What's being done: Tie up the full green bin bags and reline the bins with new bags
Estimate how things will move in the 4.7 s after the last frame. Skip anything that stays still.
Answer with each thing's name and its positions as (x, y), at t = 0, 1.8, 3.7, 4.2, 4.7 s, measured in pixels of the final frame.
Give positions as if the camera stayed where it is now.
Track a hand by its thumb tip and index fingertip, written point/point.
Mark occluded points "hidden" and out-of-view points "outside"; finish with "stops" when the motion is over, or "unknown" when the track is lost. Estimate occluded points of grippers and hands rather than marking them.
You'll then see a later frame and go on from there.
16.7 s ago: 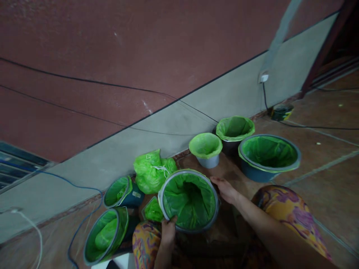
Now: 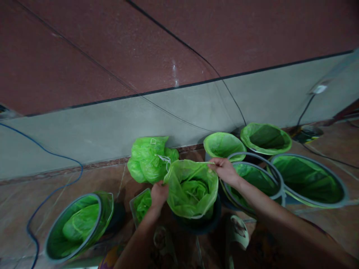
full green drawstring bag: (191, 191) (194, 197) (193, 196) (196, 198) (196, 200)
left hand: (166, 185)/(168, 187) (154, 193)/(155, 189) (188, 180)/(187, 185) (185, 165)/(188, 167) (187, 159)/(192, 158)
right hand: (208, 162)/(209, 167) (231, 172)/(230, 175) (196, 195)/(194, 198) (198, 163)/(195, 165) (185, 175)/(187, 183)

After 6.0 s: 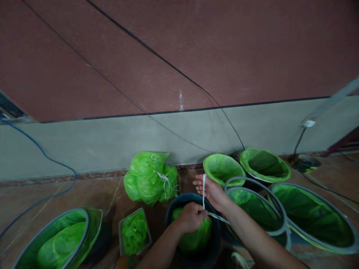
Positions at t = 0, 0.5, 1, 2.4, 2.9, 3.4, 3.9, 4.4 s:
left hand: (206, 212)/(208, 222) (193, 198)/(193, 206) (191, 202)/(198, 205) (185, 197)/(185, 205) (194, 199)/(193, 197) (192, 199)/(190, 194) (196, 207)/(196, 207) (195, 202)/(196, 203)
right hand: (201, 177)/(197, 179) (197, 210)/(197, 217) (191, 203)/(194, 206) (195, 192)/(200, 201) (193, 192)/(195, 200) (190, 201)/(190, 195) (189, 201)/(192, 200) (194, 202)/(186, 198)

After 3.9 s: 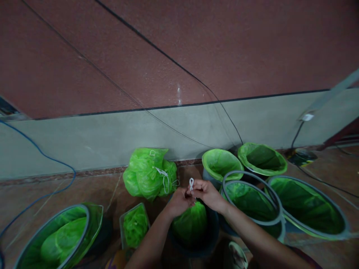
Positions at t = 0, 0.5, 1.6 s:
left hand: (195, 200)/(195, 200) (194, 195)/(194, 197) (191, 192)/(191, 190)
right hand: (188, 194)/(191, 193) (192, 195)/(185, 192) (192, 195)/(192, 200)

